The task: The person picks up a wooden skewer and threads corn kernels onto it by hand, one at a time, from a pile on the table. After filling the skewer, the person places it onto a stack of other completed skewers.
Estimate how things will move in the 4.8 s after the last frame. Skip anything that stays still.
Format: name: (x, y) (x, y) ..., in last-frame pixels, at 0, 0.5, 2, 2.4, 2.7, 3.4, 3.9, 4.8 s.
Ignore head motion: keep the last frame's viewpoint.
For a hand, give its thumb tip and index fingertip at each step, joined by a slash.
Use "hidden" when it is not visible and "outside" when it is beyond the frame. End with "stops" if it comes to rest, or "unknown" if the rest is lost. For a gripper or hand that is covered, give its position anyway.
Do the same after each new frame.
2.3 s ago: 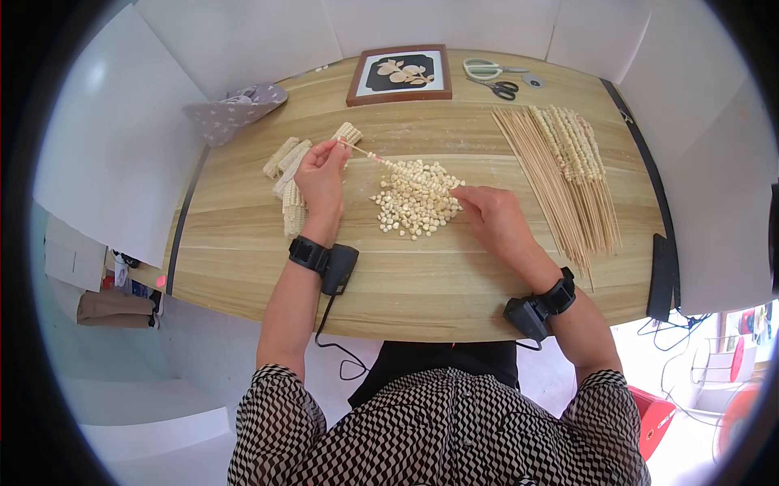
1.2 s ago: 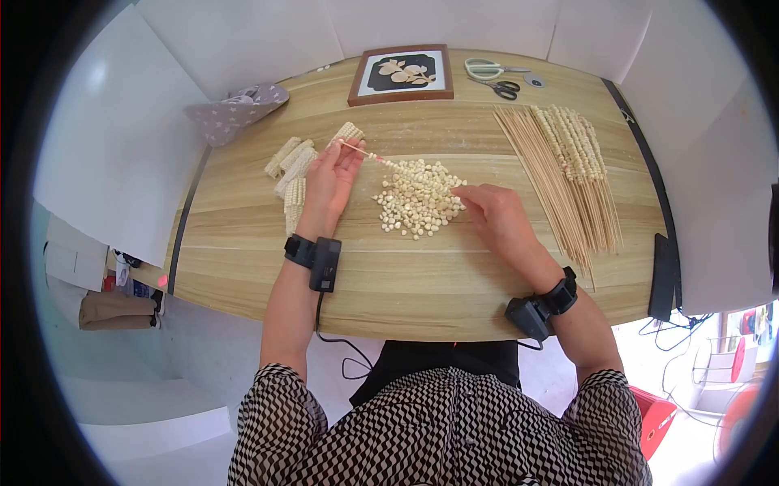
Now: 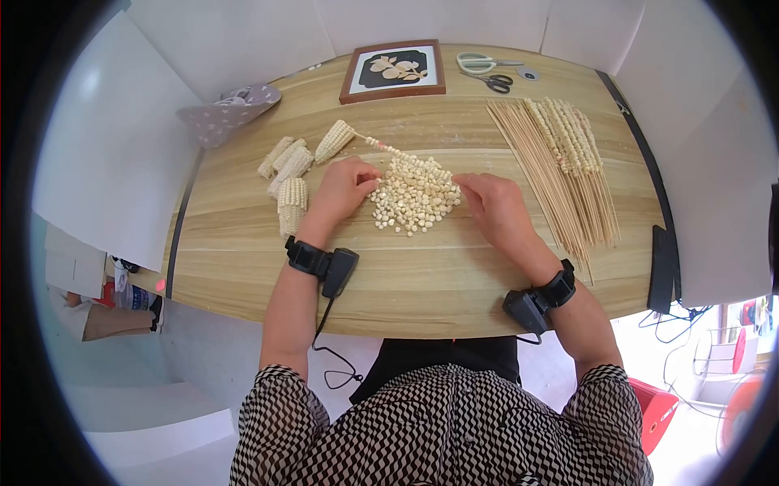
wooden skewer with corn kernels: (405, 157) (403, 158) (392, 165) (398, 165) (402, 161) (405, 157) (392, 166) (391, 166)
pale corn kernel: (377, 180) (347, 147) (333, 143) (360, 144) (362, 143) hidden hidden hidden
left hand: (375, 184)/(376, 177) (346, 150)/(348, 146) (335, 147)/(331, 143) (356, 151)/(354, 146) (357, 147)/(357, 143) (366, 181)/(364, 176) (334, 148)/(333, 141) (332, 146)/(330, 143)

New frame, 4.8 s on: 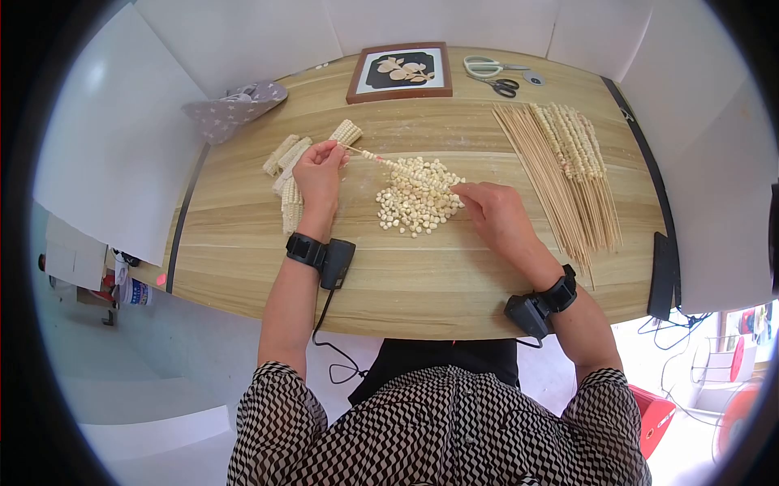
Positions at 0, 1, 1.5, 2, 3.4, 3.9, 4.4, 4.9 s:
wooden skewer with corn kernels: (398, 166) (408, 164) (413, 154) (412, 157) (411, 159) (411, 159) (399, 167) (398, 167)
pale corn kernel: (338, 143) (367, 146) hidden hidden hidden hidden hidden hidden
left hand: (338, 145)/(336, 142) (361, 150)/(363, 144) (374, 198)/(373, 194) (361, 157)/(363, 153) (356, 153)/(357, 148) (375, 205)/(373, 200) (338, 146)/(341, 141) (333, 143)/(338, 138)

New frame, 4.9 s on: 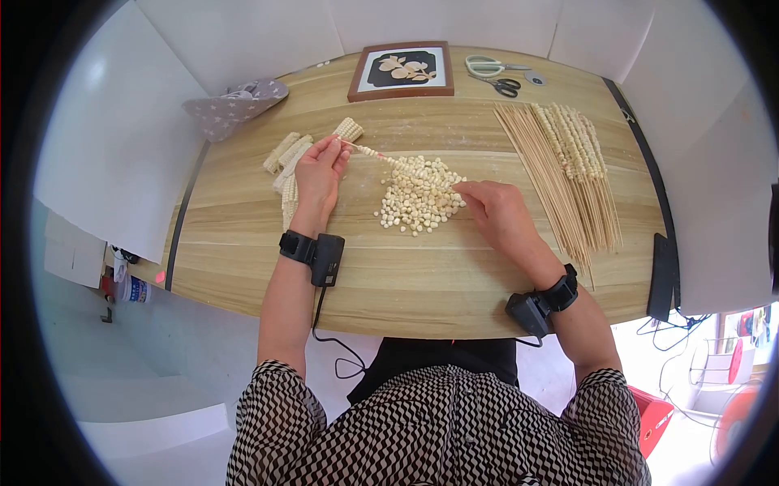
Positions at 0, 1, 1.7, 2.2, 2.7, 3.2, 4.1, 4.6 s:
wooden skewer with corn kernels: (399, 165) (400, 166) (402, 166) (414, 155) (412, 151) (397, 162) stops
left hand: (334, 141)/(339, 136) (336, 141)/(344, 141) (344, 143)/(350, 145) (357, 149)/(359, 149) (379, 175)/(378, 170) (327, 139)/(336, 134) (334, 138)/(339, 134) (331, 137)/(342, 135)

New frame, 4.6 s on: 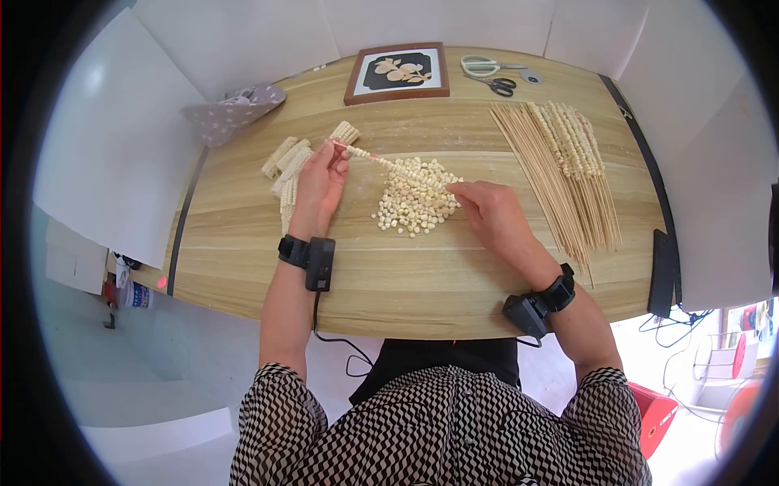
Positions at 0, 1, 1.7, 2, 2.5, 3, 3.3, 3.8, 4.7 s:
wooden skewer with corn kernels: (392, 165) (408, 155) (408, 158) (407, 158) (399, 162) (395, 164) (393, 165) (393, 165) (407, 153)
left hand: (327, 141)/(338, 139) (374, 192)/(373, 188) (386, 199)/(385, 192) (385, 202)/(384, 197) (339, 147)/(341, 140) (336, 145)/(335, 138) (334, 145)/(333, 140) (332, 144)/(331, 141) (356, 148)/(354, 141)

